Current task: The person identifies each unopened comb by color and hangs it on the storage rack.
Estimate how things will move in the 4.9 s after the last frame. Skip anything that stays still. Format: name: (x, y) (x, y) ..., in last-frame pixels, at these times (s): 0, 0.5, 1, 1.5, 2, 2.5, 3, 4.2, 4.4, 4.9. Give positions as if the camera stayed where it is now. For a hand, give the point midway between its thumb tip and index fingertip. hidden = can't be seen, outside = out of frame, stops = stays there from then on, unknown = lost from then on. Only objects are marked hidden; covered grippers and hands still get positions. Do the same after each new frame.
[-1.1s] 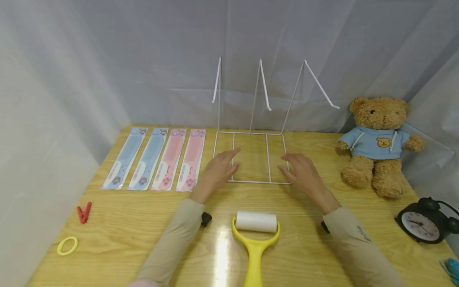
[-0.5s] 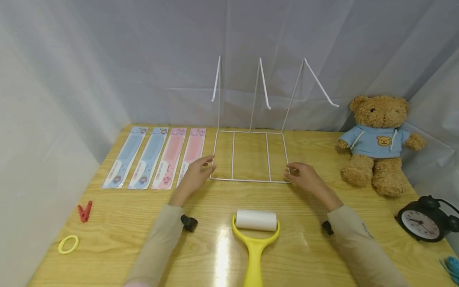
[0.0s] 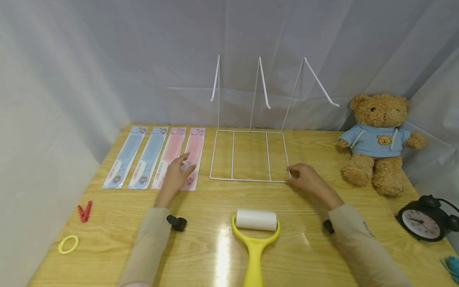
packaged pink comb: (192, 157) (192, 157) (192, 157) (192, 157) (192, 155) (196, 149) (196, 142) (201, 139) (207, 141) (211, 139)
left hand: (188, 158) (186, 163) (186, 164) (185, 163) (184, 160) (183, 158) (182, 154) (191, 158) (196, 160) (200, 158)

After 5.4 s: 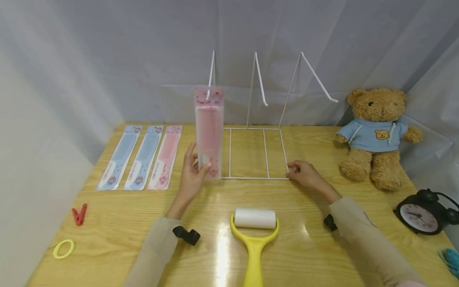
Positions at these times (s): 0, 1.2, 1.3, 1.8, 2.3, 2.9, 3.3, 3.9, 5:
packaged pink comb: (209, 134) (213, 111) (214, 110) (215, 105) (215, 101) (214, 99) (213, 98) (215, 93) (215, 93)
left hand: (199, 152) (202, 127) (202, 126) (204, 122) (203, 117) (203, 115) (203, 115) (199, 122) (185, 150)

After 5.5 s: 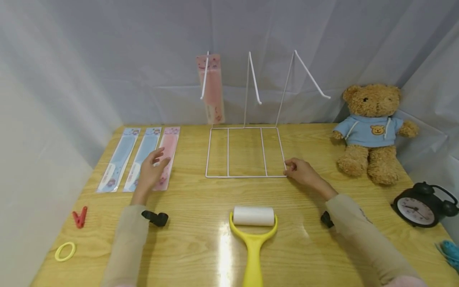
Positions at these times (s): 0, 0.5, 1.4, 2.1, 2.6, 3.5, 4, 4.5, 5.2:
packaged pink comb: (167, 155) (167, 155) (169, 156) (169, 157) (168, 155) (159, 140) (166, 133) (182, 135) (199, 142)
left hand: (163, 152) (163, 157) (164, 161) (165, 162) (166, 164) (162, 152) (166, 147) (177, 150) (193, 158)

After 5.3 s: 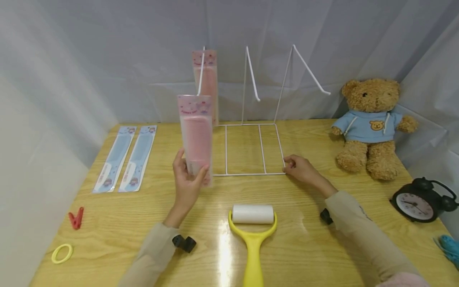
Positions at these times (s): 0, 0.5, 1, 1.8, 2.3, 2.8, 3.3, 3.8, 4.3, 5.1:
packaged pink comb: (197, 141) (201, 135) (203, 127) (206, 108) stops
left hand: (191, 157) (194, 152) (198, 139) (200, 120) (198, 120) (190, 124) (178, 130) (158, 140) (134, 152) (139, 161)

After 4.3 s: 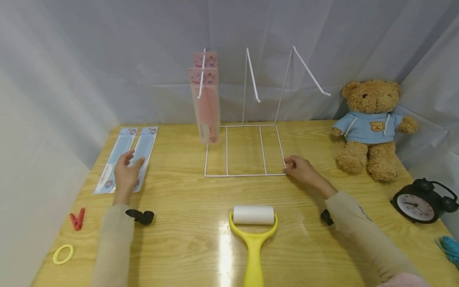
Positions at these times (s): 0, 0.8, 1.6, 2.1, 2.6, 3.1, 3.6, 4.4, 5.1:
packaged blue comb: (141, 155) (141, 157) (139, 153) (137, 143) (141, 135) (163, 131) (196, 133) (243, 136) (248, 130)
left hand: (135, 153) (140, 162) (135, 159) (135, 153) (141, 146) (162, 147) (193, 152) (229, 155) (236, 142)

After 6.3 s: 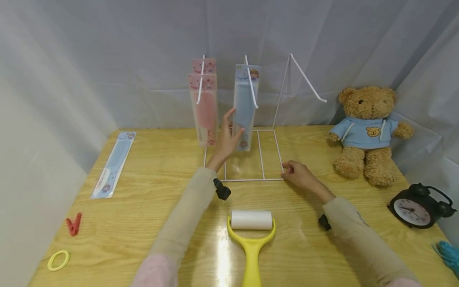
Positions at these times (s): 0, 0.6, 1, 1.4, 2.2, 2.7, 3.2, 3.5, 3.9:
packaged blue comb: (245, 108) (244, 104) (244, 98) stops
left hand: (233, 119) (233, 117) (232, 117) (235, 121) (212, 149) (175, 156) (139, 161) (124, 165) (114, 169)

